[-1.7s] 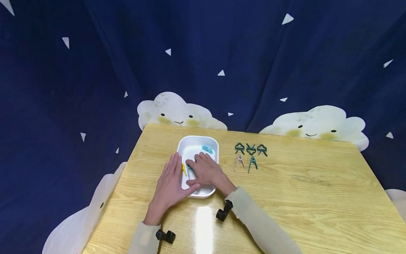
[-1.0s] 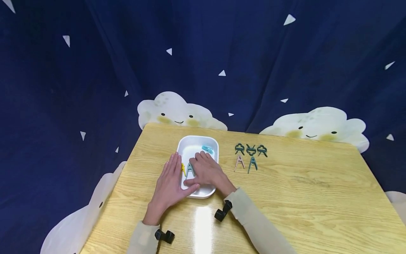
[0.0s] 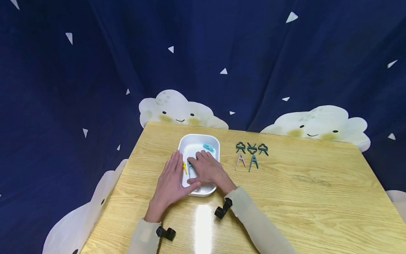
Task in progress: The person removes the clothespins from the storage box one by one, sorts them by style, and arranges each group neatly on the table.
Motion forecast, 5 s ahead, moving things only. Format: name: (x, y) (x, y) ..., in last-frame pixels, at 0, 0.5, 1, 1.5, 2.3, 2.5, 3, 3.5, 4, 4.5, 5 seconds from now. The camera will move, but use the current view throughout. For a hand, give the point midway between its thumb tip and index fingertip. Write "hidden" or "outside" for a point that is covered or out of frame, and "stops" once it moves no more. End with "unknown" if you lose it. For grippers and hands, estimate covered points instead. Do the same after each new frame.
pale gray-blue clothespin: (191, 167) (191, 167) (191, 167) (193, 166) (202, 159) (208, 159) (223, 159) (243, 159) (261, 161) (266, 162) (268, 162)
right hand: (189, 170) (191, 172) (191, 173) (192, 170) (202, 164) (206, 162) (222, 163) (242, 161) (258, 162) (265, 164) (266, 164)

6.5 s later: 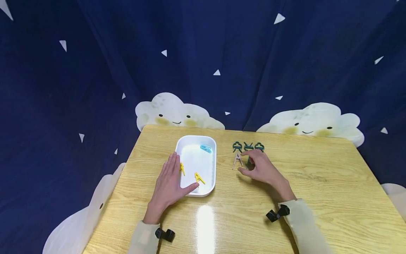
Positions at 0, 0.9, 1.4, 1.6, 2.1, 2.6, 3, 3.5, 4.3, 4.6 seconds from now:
bright turquoise clothespin: (206, 149) (206, 149) (201, 147) (201, 147) (197, 154) (193, 161) stops
right hand: (241, 162) (205, 159) (207, 150) (208, 150) (204, 156) (194, 162) (198, 165) (196, 163) stops

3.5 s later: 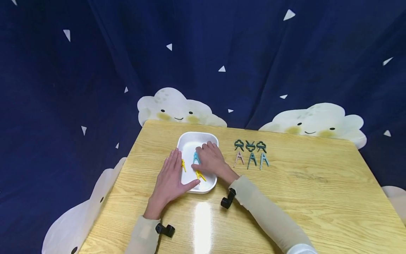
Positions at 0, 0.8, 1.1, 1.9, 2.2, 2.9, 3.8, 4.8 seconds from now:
bright turquoise clothespin: (196, 158) (195, 160) (195, 161) (193, 161) (194, 163) (212, 167) (191, 180) (193, 170)
yellow clothespin: (200, 175) (200, 175) (200, 175) (200, 175) (200, 175) (200, 175) hidden (193, 165)
right hand: (197, 160) (195, 161) (196, 162) (194, 162) (195, 163) (212, 167) (197, 183) (198, 171)

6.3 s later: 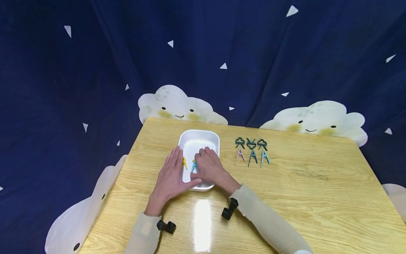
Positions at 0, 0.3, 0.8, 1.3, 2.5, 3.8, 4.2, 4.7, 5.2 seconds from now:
bright turquoise clothespin: (195, 167) (199, 164) (213, 165) (227, 169) (240, 174) stops
right hand: (197, 169) (200, 165) (214, 166) (228, 169) (240, 174) (202, 158) (204, 162) (203, 160) (201, 160)

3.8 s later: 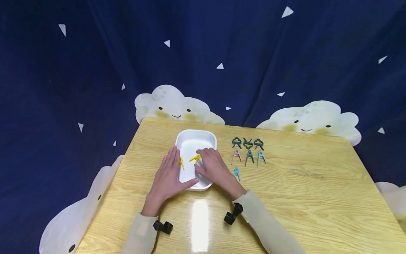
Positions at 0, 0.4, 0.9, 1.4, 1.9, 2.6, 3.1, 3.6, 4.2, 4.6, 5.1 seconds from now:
yellow clothespin: (196, 158) (195, 159) (196, 159) (195, 159) (193, 162) (194, 162) (195, 162) (196, 161) (205, 163) (215, 166) (230, 166)
right hand: (199, 158) (201, 162) (200, 160) (198, 160) (197, 161) (196, 164) (197, 166) (195, 162) (205, 164) (215, 166) (229, 166)

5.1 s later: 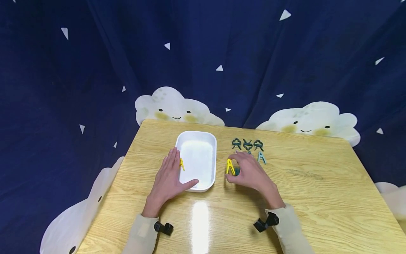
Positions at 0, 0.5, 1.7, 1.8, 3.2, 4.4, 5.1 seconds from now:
yellow clothespin: (230, 167) (242, 168) (252, 173) (252, 173) (248, 176) hidden hidden
right hand: (229, 167) (241, 168) (251, 173) (250, 173) (240, 174) (242, 175) (244, 175)

